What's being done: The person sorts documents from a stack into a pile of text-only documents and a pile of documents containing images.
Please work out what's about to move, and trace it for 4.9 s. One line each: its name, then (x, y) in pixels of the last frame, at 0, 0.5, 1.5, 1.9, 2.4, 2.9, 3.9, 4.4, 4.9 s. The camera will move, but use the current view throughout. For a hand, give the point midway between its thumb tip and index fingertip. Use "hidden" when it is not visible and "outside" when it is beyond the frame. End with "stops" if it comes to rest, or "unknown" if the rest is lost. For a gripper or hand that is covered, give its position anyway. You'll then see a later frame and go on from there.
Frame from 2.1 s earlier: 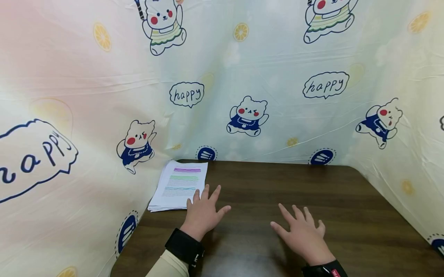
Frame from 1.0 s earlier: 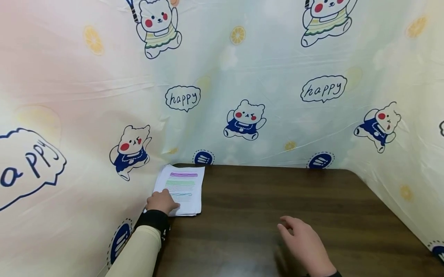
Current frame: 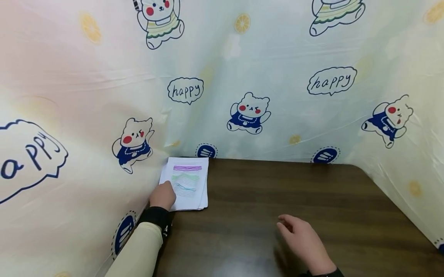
sheet with purple, green and blue highlights: (185, 183) (205, 176) (245, 195) (251, 192) (273, 192) (274, 203) stops
left hand: (166, 192) (192, 186) (225, 204) (221, 205) (211, 205) (211, 208) (212, 210) (209, 208) (188, 189)
right hand: (275, 224) (258, 206) (271, 212) (280, 212) (302, 213) (304, 223) (299, 224) stops

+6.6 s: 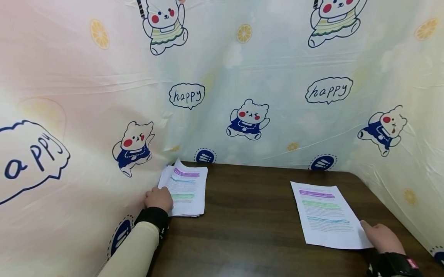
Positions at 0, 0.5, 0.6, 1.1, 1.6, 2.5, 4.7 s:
sheet with purple, blue and green highlights: (185, 189) (189, 192) (192, 192) (204, 189) (243, 186) (258, 201) hidden
left hand: (163, 200) (164, 193) (168, 191) (184, 188) (209, 193) (231, 218) (163, 202)

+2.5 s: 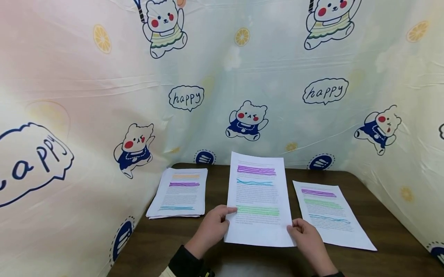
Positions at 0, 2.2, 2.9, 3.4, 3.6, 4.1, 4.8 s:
sheet with purple, blue and green highlights: (257, 199) hidden (329, 214) stops
sheet with orange, purple and blue highlights: (180, 192) (184, 191) (183, 191) (196, 181) (207, 187) (244, 184) (315, 186)
left hand: (231, 217) (164, 202) (154, 202) (178, 193) (196, 197) (221, 202) (205, 205)

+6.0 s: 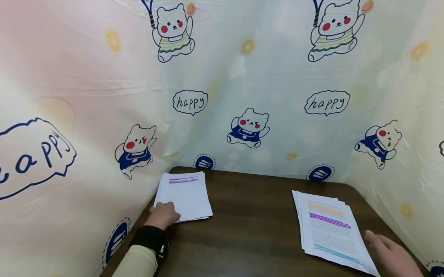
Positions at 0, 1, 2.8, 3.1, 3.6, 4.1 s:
blank sheet with purple lines: (184, 195) (212, 185) (349, 205) (343, 210) (335, 217) (328, 224)
sheet with purple, blue and orange highlights: hidden (175, 188) (200, 186) (200, 192) (205, 194) (214, 196)
left hand: (172, 217) (192, 195) (174, 200) (173, 202) (180, 201) (191, 199)
right hand: (375, 242) (281, 230) (389, 249) unknown

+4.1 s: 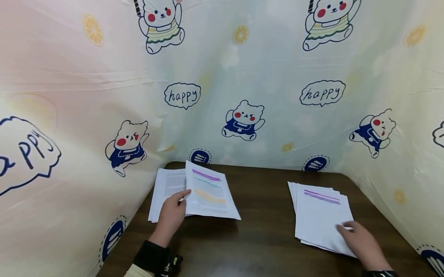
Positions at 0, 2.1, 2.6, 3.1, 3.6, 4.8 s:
sheet with purple, blue and orange highlights: (210, 192) (326, 219) stops
plain text sheet: (173, 187) (180, 193) (178, 195) (214, 182) (249, 197) (259, 215)
left hand: (186, 196) (157, 210) (154, 204) (196, 199) (199, 198) (162, 211)
right hand: (341, 230) (358, 241) (308, 237) (260, 219) (275, 220) (283, 215)

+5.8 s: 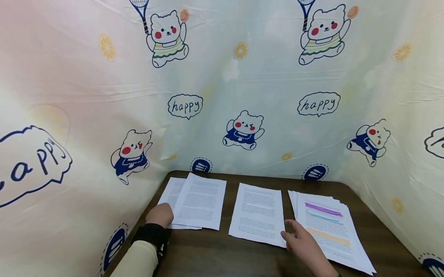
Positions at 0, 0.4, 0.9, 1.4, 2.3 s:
plain text sheet: (200, 202) (205, 183) (239, 219) (244, 217) hidden
left hand: (164, 217) (178, 202) (214, 216) (225, 216) unknown
right hand: (282, 228) (274, 231) (259, 237) (244, 246) unknown

